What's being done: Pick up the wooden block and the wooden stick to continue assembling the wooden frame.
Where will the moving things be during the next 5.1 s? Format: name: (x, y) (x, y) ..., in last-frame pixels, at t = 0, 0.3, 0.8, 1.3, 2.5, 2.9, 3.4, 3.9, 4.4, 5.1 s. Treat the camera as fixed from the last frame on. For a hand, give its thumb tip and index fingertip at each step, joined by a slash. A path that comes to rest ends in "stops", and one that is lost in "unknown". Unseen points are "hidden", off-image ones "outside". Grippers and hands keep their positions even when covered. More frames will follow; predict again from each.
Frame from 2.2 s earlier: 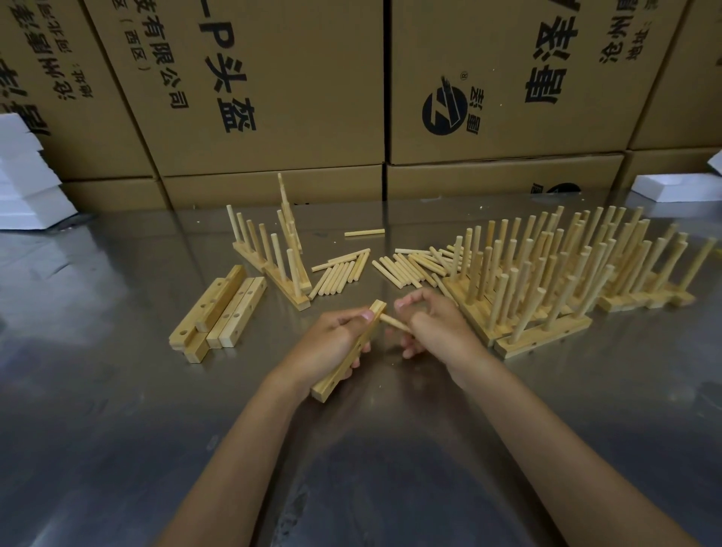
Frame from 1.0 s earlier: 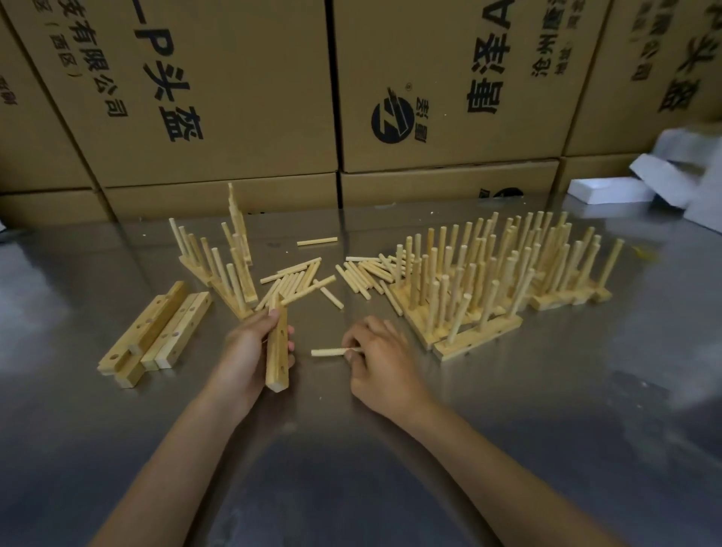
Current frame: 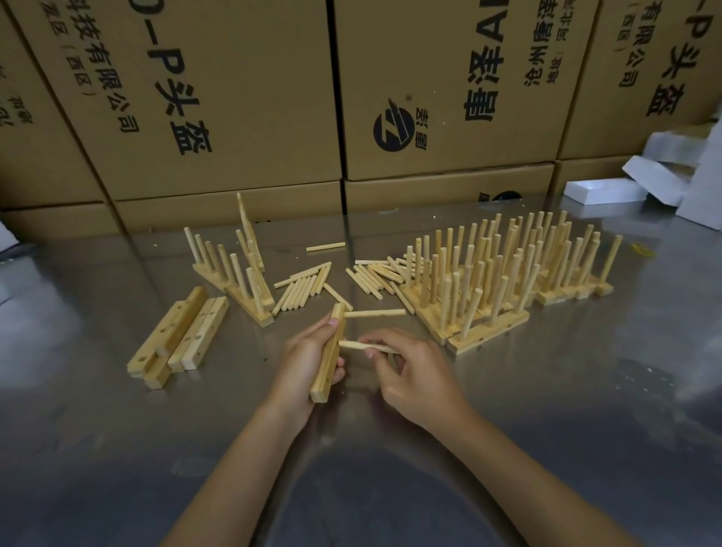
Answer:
wooden block with three holes: (329, 353) (338, 359) (312, 348) (284, 340) (294, 341) (300, 345) (291, 337) (295, 342) (279, 330) (245, 315)
thin wooden dowel: (375, 314) (385, 318) (340, 287) (302, 276) (323, 280) (319, 282) (292, 277) (273, 294) (254, 288) (222, 278)
thin wooden dowel: (370, 347) (372, 351) (343, 315) (305, 303) (324, 309) (325, 313) (314, 301) (307, 311) (277, 300) (243, 289)
thin wooden dowel: (337, 297) (337, 297) (337, 297) (334, 303) (319, 352) (317, 355) (338, 325) (342, 331) (301, 319) (265, 298)
wooden frame with upright pegs: (257, 274) (257, 274) (257, 274) (257, 274) (257, 274) (257, 274) (257, 274) (257, 274) (257, 274) (247, 263)
left hand: (336, 320)/(340, 311) (343, 323)/(347, 312) (315, 318)/(331, 314) (284, 312)/(299, 308) (293, 307)/(306, 307) (292, 311)/(307, 306) (276, 316)/(270, 298) (251, 318)/(248, 292) (218, 331)/(216, 304) (239, 337)/(214, 313)
right hand: (371, 352)/(359, 343) (371, 351)/(358, 350) (346, 337)/(357, 317) (346, 310)/(347, 309) (327, 350)/(313, 344) (322, 351)/(314, 356) (298, 352)/(309, 333) (321, 365)/(336, 363) (294, 345)/(311, 341) (271, 324)/(280, 312)

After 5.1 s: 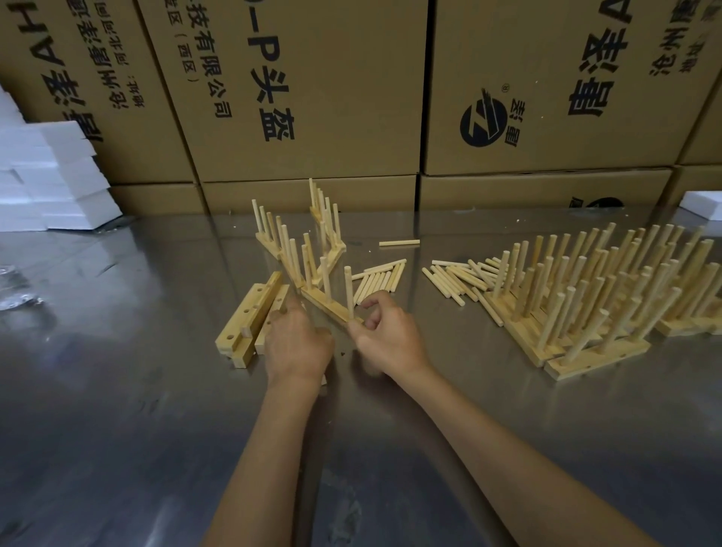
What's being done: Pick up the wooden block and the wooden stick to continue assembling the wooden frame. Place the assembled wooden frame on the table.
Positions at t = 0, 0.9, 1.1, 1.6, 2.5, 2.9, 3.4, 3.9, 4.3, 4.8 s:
wooden block with three holes: hidden (354, 352) (363, 356) (381, 371) (372, 356) (368, 354) (369, 354) (376, 361) (379, 353) (377, 347)
thin wooden dowel: hidden (398, 310) (428, 331) (451, 343) (418, 300) (408, 297) (411, 298) (424, 313) (409, 285) (417, 290)
thin wooden dowel: hidden hidden hidden hidden hidden hidden (407, 348) (417, 352) (413, 315) (417, 322)
thin wooden dowel: hidden hidden hidden hidden hidden hidden (439, 294) (439, 294) (439, 294) (440, 332)
left hand: (318, 327)/(296, 299) (347, 305)/(382, 316) (367, 303)/(394, 321) (408, 314)/(425, 327) (391, 307)/(401, 310) (380, 305)/(391, 308) (380, 308)/(394, 313) (388, 311)/(395, 302) (384, 304)/(400, 313) (384, 310)/(401, 312)
right hand: (350, 318)/(359, 306) (404, 319)/(409, 317) (435, 337)/(432, 332) (449, 348)/(444, 347) (474, 303)/(461, 305) (458, 307)/(456, 295) (432, 354)/(428, 360) (434, 351)/(434, 361) (425, 347)/(427, 346) (440, 323)/(427, 312)

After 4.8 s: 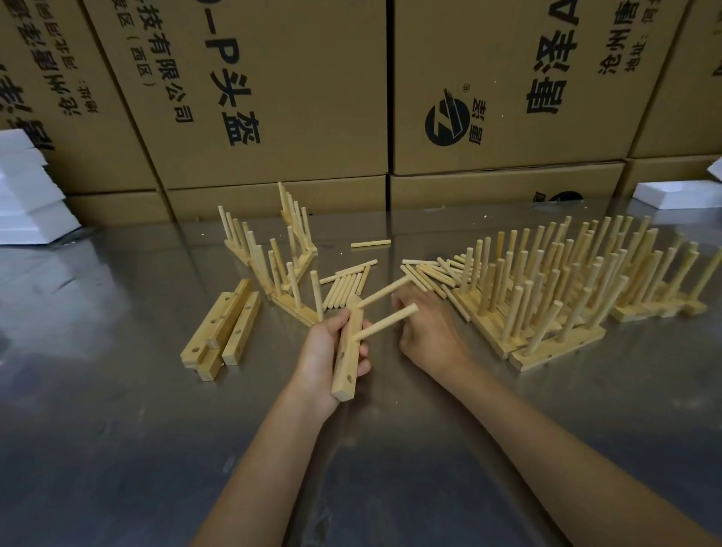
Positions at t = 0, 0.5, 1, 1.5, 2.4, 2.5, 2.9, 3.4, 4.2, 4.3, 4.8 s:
wooden block with three holes: (347, 350) (339, 350) (346, 354) (352, 353) (331, 365) (326, 354) (295, 323) stops
wooden block with three holes: (230, 311) (230, 311) (230, 311) (230, 311) (237, 298) (237, 299) (235, 303) (262, 232) (378, 367) stops
thin wooden dowel: (385, 291) (365, 288) (379, 297) (389, 296) (298, 315) (295, 303) (273, 286) hidden hidden hidden hidden
thin wooden dowel: (386, 323) (371, 314) (384, 327) (392, 329) (324, 331) (317, 322) (289, 297) hidden hidden hidden hidden
thin wooden dowel: (392, 337) (393, 371) (394, 380) (404, 379) (356, 358) (343, 349) (310, 310) stops
left hand: (353, 313)/(370, 313) (340, 313)/(358, 317) (345, 312)/(358, 317) (350, 310)/(367, 312) (235, 320)/(221, 304) (239, 324)/(222, 309) (223, 321)/(213, 303) (247, 259)/(233, 242) (369, 307)/(389, 325) (360, 310)/(383, 329) (360, 308)/(383, 326)
right hand: (410, 322)/(396, 311) (411, 369)/(404, 376) (386, 380)/(378, 378) (377, 380)/(377, 371) (350, 392)/(373, 394) (339, 380)/(363, 383) (306, 339)/(331, 341) (322, 319)/(337, 342) (375, 310)/(368, 343) (403, 300)/(391, 325) (414, 317)/(427, 303)

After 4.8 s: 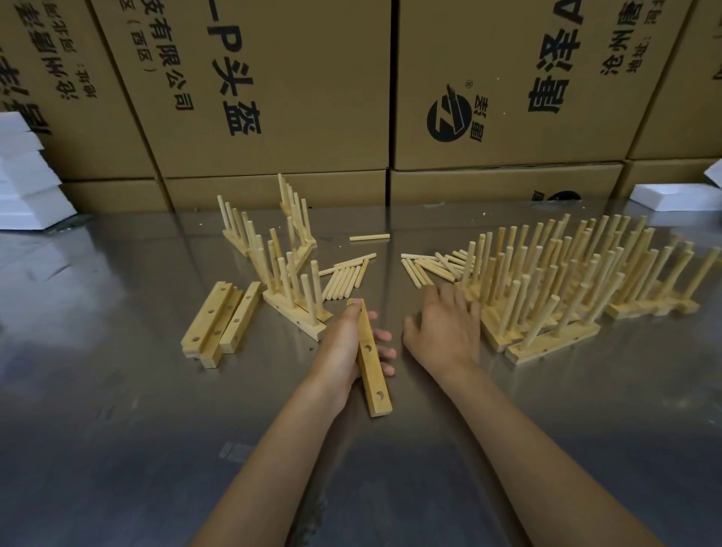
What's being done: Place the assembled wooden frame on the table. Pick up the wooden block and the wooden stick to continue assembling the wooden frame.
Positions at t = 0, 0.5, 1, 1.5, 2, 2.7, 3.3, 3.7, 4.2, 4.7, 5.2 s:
wooden block with three holes: (371, 359) (373, 359) (369, 362) (373, 371) (378, 364) (348, 331) (344, 329) (358, 332) (376, 338) (377, 337) (386, 343)
thin wooden dowel: hidden (408, 324) (413, 330) (417, 339) (426, 336) (384, 284) (380, 277) (400, 282) (429, 305) (428, 296) (440, 311)
thin wooden dowel: hidden hidden hidden hidden hidden hidden (424, 311) (411, 342) (412, 338) (410, 335) (417, 343)
left hand: (359, 299)/(381, 317) (375, 313)/(385, 316) (384, 314)/(394, 311) (396, 326)/(411, 332) (408, 329)/(416, 305) (347, 308)/(358, 303) (344, 306)/(354, 298) (361, 308)/(370, 296) (380, 315)/(390, 297) (380, 310)/(395, 293) (390, 317)/(402, 294)
right hand: (412, 310)/(426, 296) (422, 338)/(414, 318) (415, 337)/(407, 340) (423, 343)/(424, 355) (427, 335)/(410, 348) (393, 285)/(416, 276) (434, 296)/(443, 303) (407, 310)/(402, 314) (394, 330)/(394, 337) (394, 333)/(400, 339) (396, 334)/(400, 355)

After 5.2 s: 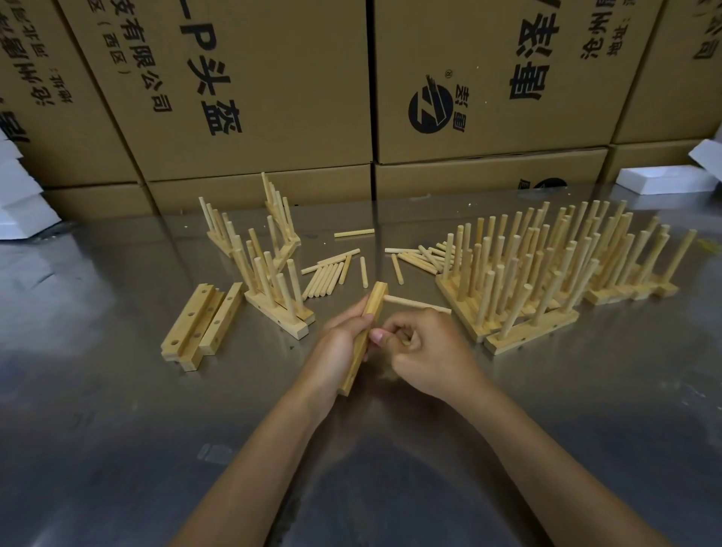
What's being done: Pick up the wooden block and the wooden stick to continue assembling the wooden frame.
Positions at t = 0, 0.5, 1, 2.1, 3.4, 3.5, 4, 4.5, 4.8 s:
wooden block with three holes: (361, 339) (319, 323) (319, 321) (333, 326) (330, 322) (331, 320) (336, 305) (380, 324) (344, 348)
wooden block with three holes: (222, 318) (222, 318) (222, 318) (222, 318) (222, 318) (222, 318) (222, 318) (226, 308) (228, 302)
thin wooden dowel: (417, 305) (349, 271) (350, 268) (376, 281) (365, 268) (365, 268) (338, 250) (354, 277) (298, 312)
thin wooden dowel: (394, 337) (352, 300) (352, 297) (374, 316) (370, 302) (370, 301) (366, 280) (383, 291) (344, 316)
thin wooden dowel: (397, 268) (397, 268) (382, 274) (355, 363) (368, 345) (371, 342) (393, 312) (415, 309) (386, 322)
left hand: (367, 313)/(379, 289) (318, 303)/(323, 289) (319, 301)/(325, 291) (336, 299)/(339, 283) (328, 298)/(333, 282) (327, 298)/(333, 281) (333, 302)/(317, 283) (232, 284)/(244, 277) (226, 324)/(208, 320)
right hand: (372, 330)/(377, 350) (404, 304)/(398, 306) (401, 283)/(407, 291) (355, 365)/(339, 358) (352, 344)/(356, 344) (356, 343)/(360, 343) (362, 343)/(368, 337) (402, 343)/(413, 340) (380, 356)/(382, 344)

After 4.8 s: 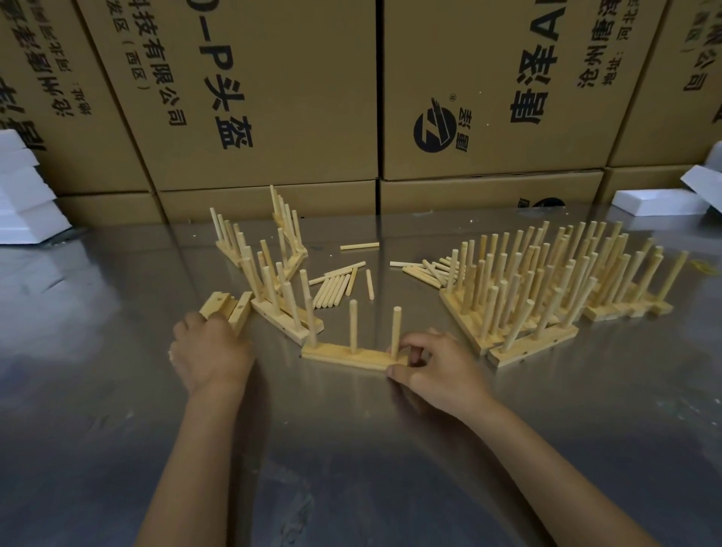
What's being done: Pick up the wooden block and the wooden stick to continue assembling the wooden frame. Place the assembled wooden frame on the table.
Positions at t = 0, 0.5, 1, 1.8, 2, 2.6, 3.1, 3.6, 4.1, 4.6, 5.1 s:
wooden block with three holes: (353, 358) (318, 369) (301, 345) (275, 326) stops
wooden block with three holes: (240, 310) (216, 292) (268, 223) (361, 334) (356, 344) (344, 354) (349, 362) (355, 372) (328, 345) stops
thin wooden dowel: (310, 321) (271, 335) (260, 315) (245, 288) stops
thin wooden dowel: (353, 326) (315, 337) (296, 321) (269, 298) stops
thin wooden dowel: (396, 333) (359, 341) (315, 320) (296, 309) stops
thin wooden dowel: (370, 284) (370, 284) (370, 284) (369, 280) (372, 282) (424, 327) (409, 334) (407, 340) (350, 277) (346, 273) (354, 279)
thin wooden dowel: hidden hidden hidden hidden hidden hidden hidden hidden hidden (359, 286) (403, 342)
left hand: (237, 332)/(219, 328) (212, 319)/(194, 324) (283, 260)/(269, 246) (379, 321)/(380, 308) (348, 293)/(382, 324) (355, 314)/(371, 339) (366, 319)/(391, 320) (375, 325)/(396, 316) (335, 307)/(354, 312) stops
right hand: (387, 365)/(389, 354) (360, 376)/(355, 366) (317, 352)/(316, 340) (361, 284)/(383, 295) (382, 286)/(387, 291) (401, 324)/(413, 327) (405, 338)/(392, 329) (410, 339)/(399, 347) (399, 330)/(387, 301) (369, 297)/(356, 296) (425, 357)/(413, 351)

